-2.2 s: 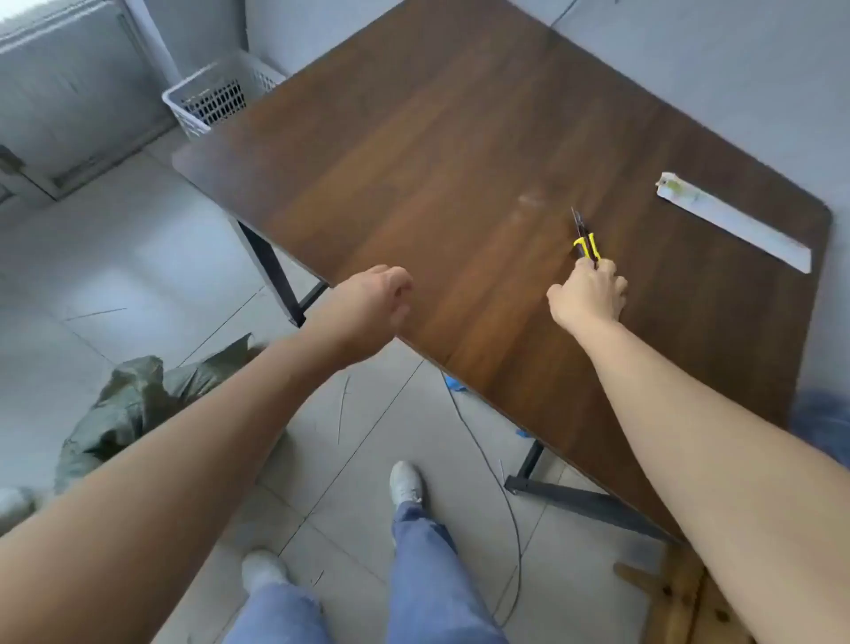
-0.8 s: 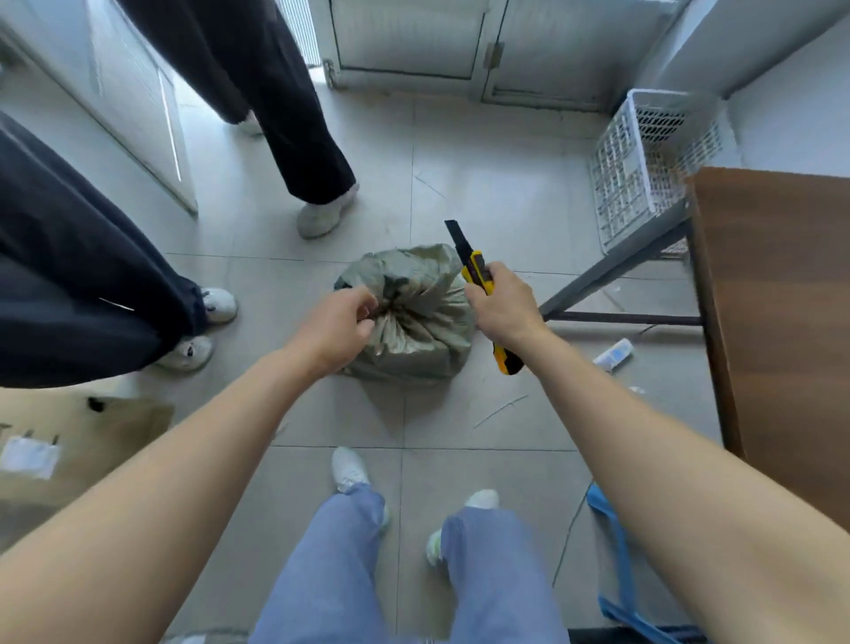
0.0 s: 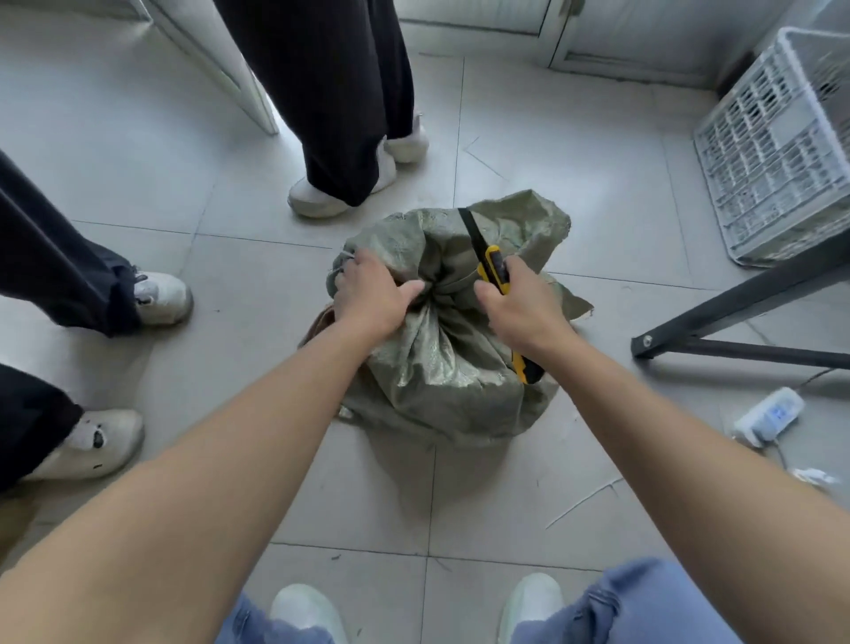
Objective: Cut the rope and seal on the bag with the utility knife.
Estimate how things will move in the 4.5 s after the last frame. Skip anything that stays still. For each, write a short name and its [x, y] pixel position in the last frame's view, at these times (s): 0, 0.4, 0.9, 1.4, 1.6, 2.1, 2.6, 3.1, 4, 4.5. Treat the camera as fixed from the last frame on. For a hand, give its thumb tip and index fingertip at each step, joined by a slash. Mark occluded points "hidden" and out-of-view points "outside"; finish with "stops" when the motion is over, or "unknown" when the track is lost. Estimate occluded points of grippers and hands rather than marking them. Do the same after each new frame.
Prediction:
yellow and black utility knife: [503, 292] [519, 253] [533, 334] [571, 389] [574, 414] [587, 341] [634, 279] [502, 344] [481, 357] [499, 322]
green woven sack: [445, 325] [439, 337] [446, 355] [464, 372] [464, 359] [466, 358] [444, 352] [434, 366] [423, 391] [426, 390]
left hand: [417, 281]/[365, 258] [462, 296]/[482, 292] [488, 402]/[489, 404] [526, 390]/[475, 384] [509, 354]/[465, 325] [470, 361]/[471, 360] [469, 350]/[480, 332] [478, 329]/[432, 356] [414, 353]/[437, 350] [454, 363]/[450, 362]
right hand: [480, 276]/[489, 282] [494, 234]/[508, 240] [501, 341]/[519, 322] [540, 390]/[556, 383] [534, 405]/[552, 407] [575, 329]/[575, 332] [595, 263]/[611, 263] [475, 361]/[482, 348] [443, 354]/[461, 345] [468, 319]/[481, 320]

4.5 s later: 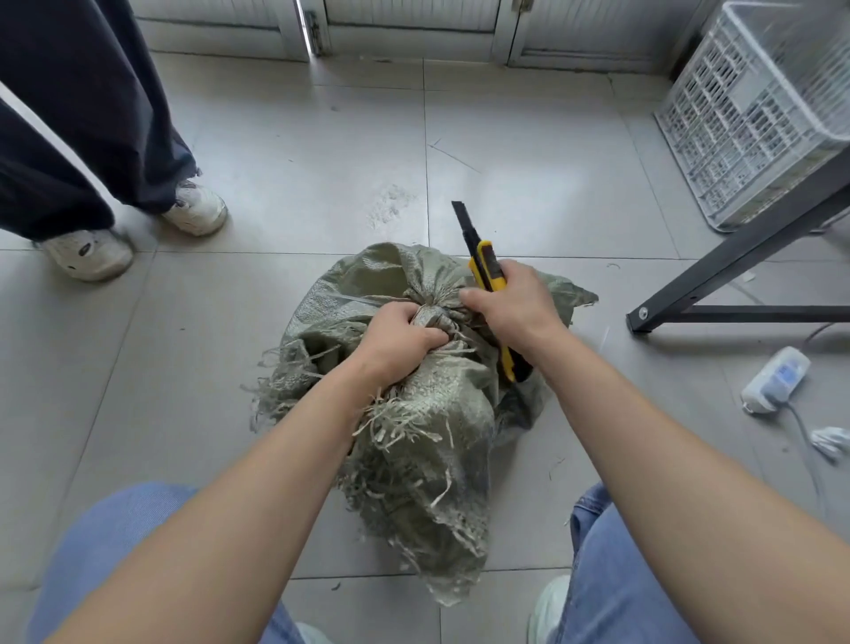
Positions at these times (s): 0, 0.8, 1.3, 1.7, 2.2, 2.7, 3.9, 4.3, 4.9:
yellow and black utility knife: [491, 285] [519, 335] [537, 333] [533, 328] [537, 336] [550, 313] [559, 292] [531, 283] [561, 293]
green woven sack: [418, 378] [431, 367] [433, 364] [436, 362] [437, 363] [435, 349] [435, 355] [433, 357] [440, 364]
left hand: [447, 337]/[441, 336] [456, 319]/[465, 306] [468, 310]/[463, 310] [473, 298]/[473, 300] [476, 294]/[463, 303] [488, 280]/[481, 282] [485, 276]/[479, 285] [461, 281]/[457, 285] [466, 291]/[469, 292]
right hand: [457, 285]/[471, 286] [486, 333]/[516, 326] [500, 325]/[523, 314] [495, 316]/[522, 315] [495, 310]/[522, 317] [515, 295]/[536, 278] [525, 285]/[539, 269] [507, 286]/[517, 284] [536, 289]/[541, 291]

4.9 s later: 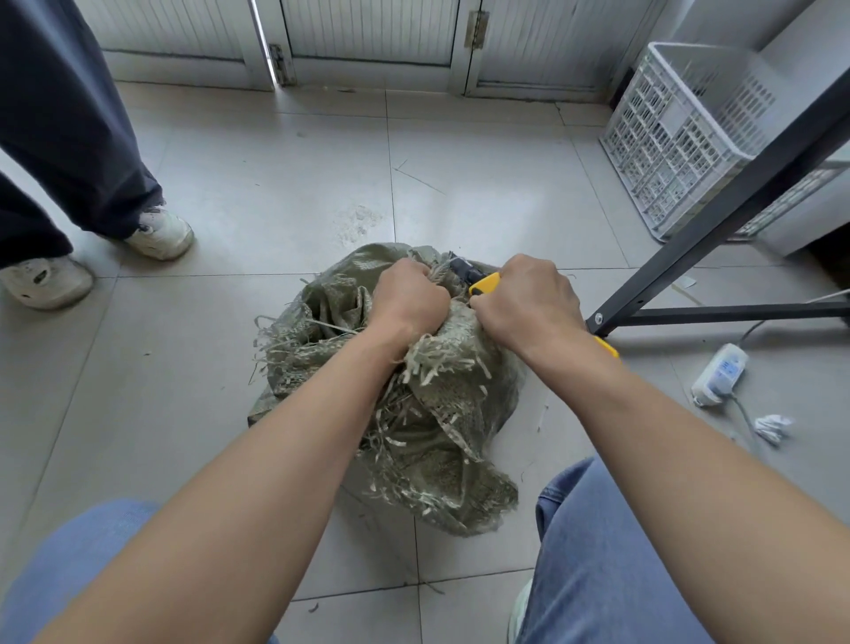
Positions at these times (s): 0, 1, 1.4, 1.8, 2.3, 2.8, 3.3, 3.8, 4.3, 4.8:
yellow and black utility knife: [511, 297] [529, 266] [495, 308] [523, 298] [476, 290] [491, 243] [521, 215] [594, 198] [500, 254] [513, 255]
green woven sack: [405, 369] [405, 363] [399, 370] [416, 369] [399, 331] [401, 328] [402, 301] [416, 316] [416, 343] [423, 342]
left hand: [427, 300]/[428, 299] [439, 296]/[431, 308] [440, 303]/[439, 307] [412, 301]/[413, 308] [361, 187]/[377, 184] [411, 289]/[363, 264] [294, 136]/[296, 61] [421, 241]/[416, 235] [434, 282]/[434, 284] [418, 268]/[426, 282]
right hand: [489, 295]/[494, 296] [505, 272]/[524, 278] [448, 285]/[464, 287] [486, 304]/[499, 288] [419, 282]/[446, 260] [455, 229]/[469, 220] [468, 188]/[455, 185] [529, 195]/[555, 189] [442, 259]/[462, 247] [457, 254]/[497, 265]

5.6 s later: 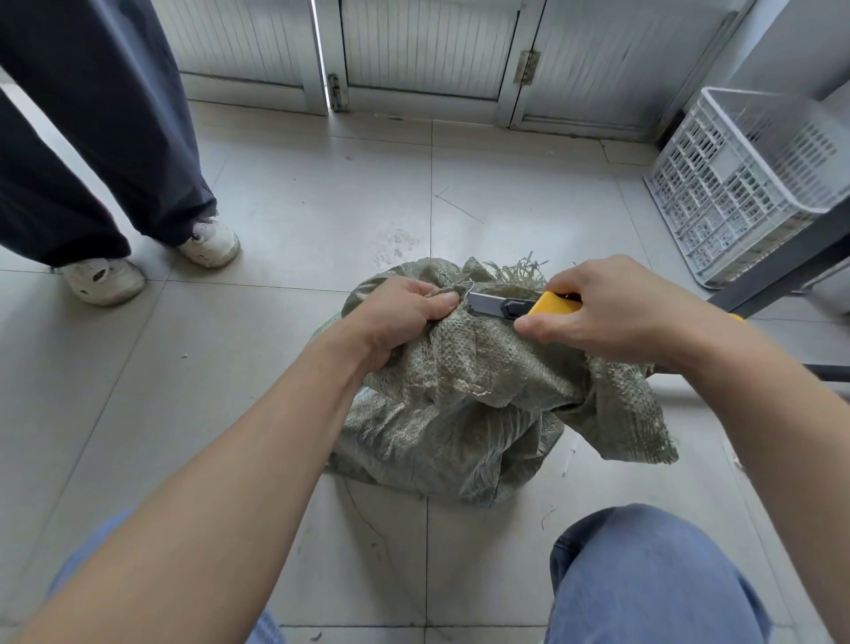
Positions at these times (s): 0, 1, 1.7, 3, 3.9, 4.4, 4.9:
yellow and black utility knife: [578, 311] [562, 307] [523, 313] [539, 303] [522, 320] [539, 343] [549, 316]
green woven sack: [454, 382] [445, 381] [442, 381] [434, 388] stops
left hand: [459, 302]/[462, 318] [447, 299]/[445, 318] [451, 330]/[448, 343] [426, 307]/[449, 301] [446, 334]/[447, 309] [432, 337]/[445, 339] [430, 329]/[444, 324]
right hand: [509, 318]/[560, 327] [492, 315]/[547, 323] [450, 262]/[479, 307] [467, 293]/[492, 289] [483, 342]/[474, 311] [477, 341]/[514, 352] [485, 318]/[526, 338]

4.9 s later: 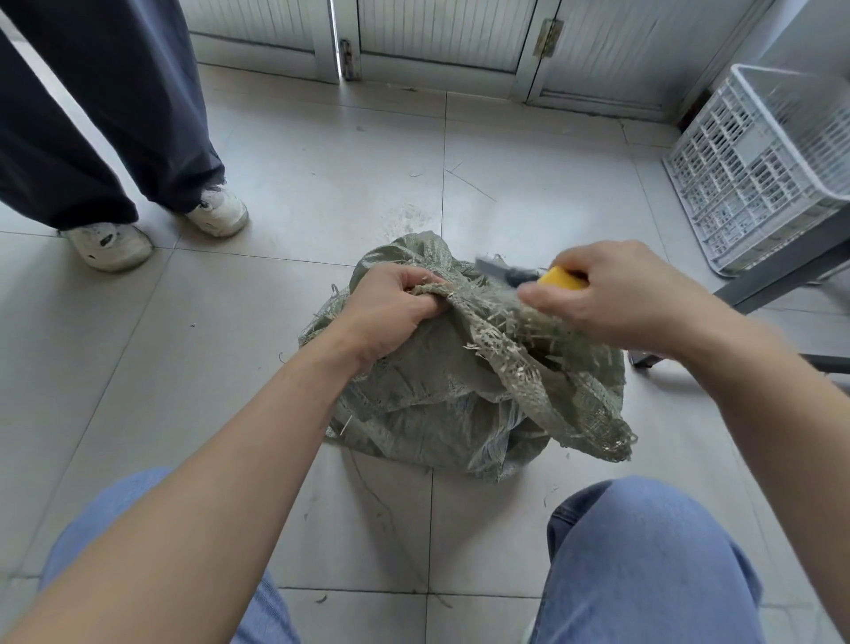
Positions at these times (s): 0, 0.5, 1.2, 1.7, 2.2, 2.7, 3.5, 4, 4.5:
yellow and black utility knife: [578, 287] [562, 325] [543, 305] [524, 319] [525, 300] [548, 291] [576, 276] [602, 216] [552, 301]
left hand: [449, 300]/[464, 294] [445, 302]/[460, 297] [445, 287]/[453, 295] [420, 285]/[415, 277] [455, 267]/[450, 284] [435, 309]/[437, 302] [412, 252]/[353, 207] [431, 307]/[432, 304] [467, 272]/[464, 257]
right hand: [511, 287]/[551, 310] [498, 325]/[555, 342] [479, 272]/[519, 312] [462, 267]/[482, 301] [468, 260]/[503, 299] [503, 224]/[517, 268] [543, 275]/[548, 258] [567, 209]/[587, 177] [508, 314]/[509, 289]

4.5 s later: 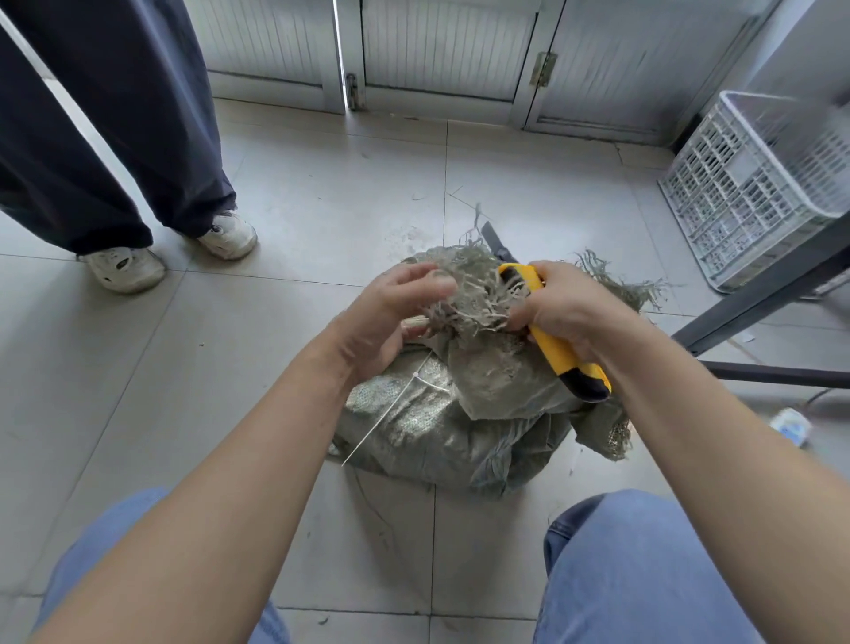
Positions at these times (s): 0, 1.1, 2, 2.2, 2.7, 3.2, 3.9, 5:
yellow and black utility knife: [545, 319] [542, 316] [538, 315] [531, 315] [536, 323] [550, 330] [554, 315] [561, 312]
left hand: [462, 291]/[460, 278] [464, 256]/[447, 245] [474, 318]/[481, 304] [460, 316]/[470, 317] [471, 327]/[468, 327] [452, 333]/[460, 328] [448, 332]/[453, 329] [453, 335]/[454, 332]
right hand: [503, 331]/[504, 307] [510, 320]/[522, 300] [492, 324]/[496, 303] [487, 326]/[489, 301] [480, 302]/[496, 307] [496, 337]/[523, 338] [480, 330]/[493, 312] [480, 335]/[492, 311]

